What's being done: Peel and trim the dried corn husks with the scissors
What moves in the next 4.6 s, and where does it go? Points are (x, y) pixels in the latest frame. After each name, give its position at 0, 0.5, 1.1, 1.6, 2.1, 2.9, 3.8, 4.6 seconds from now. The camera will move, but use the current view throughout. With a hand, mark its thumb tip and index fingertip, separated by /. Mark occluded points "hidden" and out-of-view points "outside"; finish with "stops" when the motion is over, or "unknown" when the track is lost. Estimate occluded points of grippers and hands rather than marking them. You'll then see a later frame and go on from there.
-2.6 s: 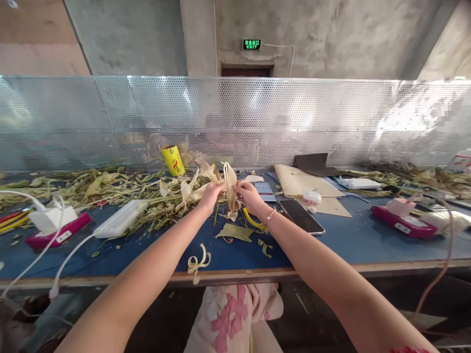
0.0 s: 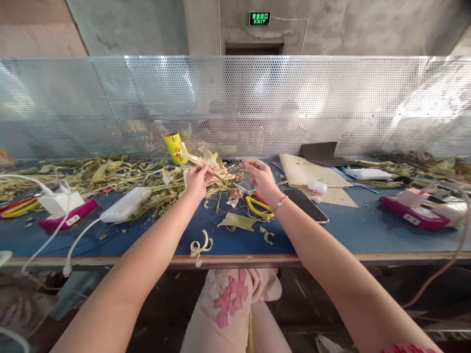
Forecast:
pale dried husk with spreading leaves: (202, 163) (225, 160) (219, 164) (229, 160) (234, 161) (238, 161) (242, 165) (234, 163)
left hand: (210, 163)/(206, 168) (231, 172)/(225, 172) (225, 175)/(222, 177) (231, 173)/(225, 174) (231, 174)/(225, 174) (230, 174)/(231, 174) (232, 181)/(233, 176) (228, 172)/(222, 171)
right hand: (244, 164)/(243, 164) (241, 171)/(236, 169) (252, 170)/(249, 163) (234, 174)/(232, 175) (231, 177)/(232, 180) (234, 182)/(232, 185) (235, 183)/(231, 186) (233, 176)/(235, 176)

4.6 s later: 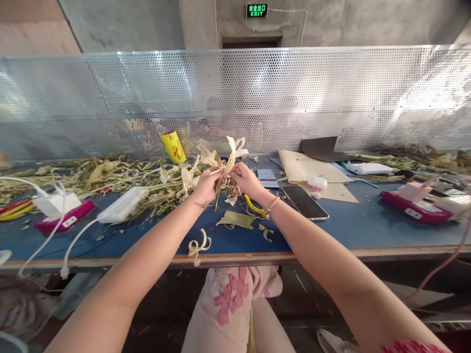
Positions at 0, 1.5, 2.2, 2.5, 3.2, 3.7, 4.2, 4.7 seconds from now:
left hand: (225, 170)/(220, 168) (229, 167)/(228, 171) stops
right hand: (230, 174)/(232, 173) (231, 173)/(237, 184) (235, 168)/(230, 171) (232, 171)/(230, 171) (229, 178)/(232, 176) stops

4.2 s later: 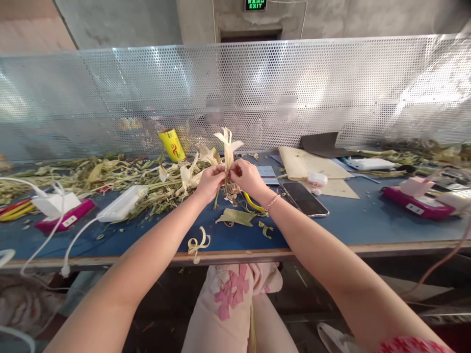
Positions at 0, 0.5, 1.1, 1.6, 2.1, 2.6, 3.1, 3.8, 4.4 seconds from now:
pale dried husk with spreading leaves: (228, 153) (226, 150) (237, 152) (230, 151) (237, 153) (234, 153) (225, 151) (219, 148) (219, 157)
left hand: (232, 172)/(226, 171) (230, 168)/(225, 170) (233, 171)/(227, 172) (232, 170)/(228, 171) (232, 173)/(228, 169) (228, 166)/(224, 170) (222, 163)/(219, 168) (215, 157)/(213, 165) (217, 167)/(217, 166)
right hand: (233, 173)/(233, 172) (231, 172)/(230, 173) (230, 171)/(234, 179) (234, 169)/(233, 174) (232, 171)/(230, 172) (230, 173)/(227, 174) (225, 176)/(229, 181) (227, 172)/(234, 181) (234, 181)/(229, 185)

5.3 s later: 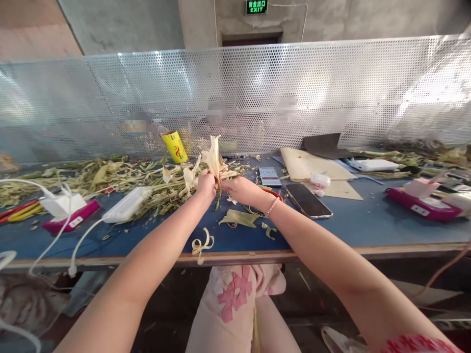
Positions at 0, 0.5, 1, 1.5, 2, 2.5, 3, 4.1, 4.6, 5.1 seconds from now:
pale dried husk with spreading leaves: (214, 160) (221, 164) (220, 169) (221, 172) stops
right hand: (229, 189)/(225, 196) (225, 194)/(230, 200) (235, 172)/(233, 177) (235, 174)/(234, 177) (237, 175)/(233, 177) (234, 175)/(230, 176) (238, 175)/(234, 176) (238, 178)/(235, 180) stops

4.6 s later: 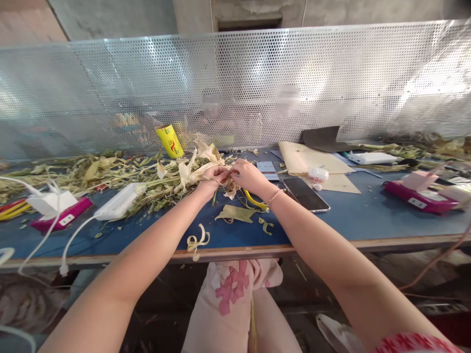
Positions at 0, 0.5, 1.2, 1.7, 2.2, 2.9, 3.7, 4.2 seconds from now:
left hand: (234, 170)/(229, 174) (233, 173)/(228, 172) (231, 174)/(227, 172) (229, 173)/(231, 175) (227, 175)/(228, 179) (231, 179)/(228, 184) (238, 188)/(230, 193) unknown
right hand: (233, 174)/(230, 177) (234, 174)/(231, 177) (231, 170)/(229, 173) (231, 172)/(230, 175) (230, 165)/(231, 170) (234, 164)/(239, 172) (247, 157)/(249, 166) (232, 162)/(236, 170)

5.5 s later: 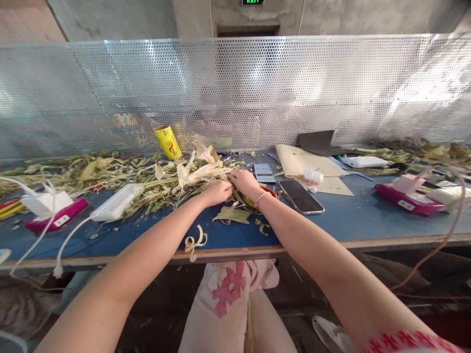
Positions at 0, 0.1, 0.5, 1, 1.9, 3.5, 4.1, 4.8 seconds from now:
pale dried husk with folded leaves: hidden hidden (234, 154) (230, 190) (206, 152) (180, 156) stops
scissors with yellow and red handles: (250, 197) (250, 197) (250, 197) (250, 197) (250, 197) (241, 175) (231, 175) (224, 184)
left hand: (234, 188)/(226, 195) (233, 189)/(226, 194) (236, 181)/(228, 191) (229, 176)/(229, 169) unknown
right hand: (229, 175)/(232, 184) (230, 175)/(232, 183) (244, 159)/(245, 168) (231, 161)/(232, 170) (232, 167)/(237, 176) (242, 180)/(247, 173) (229, 182)/(236, 173) (222, 189)/(230, 179)

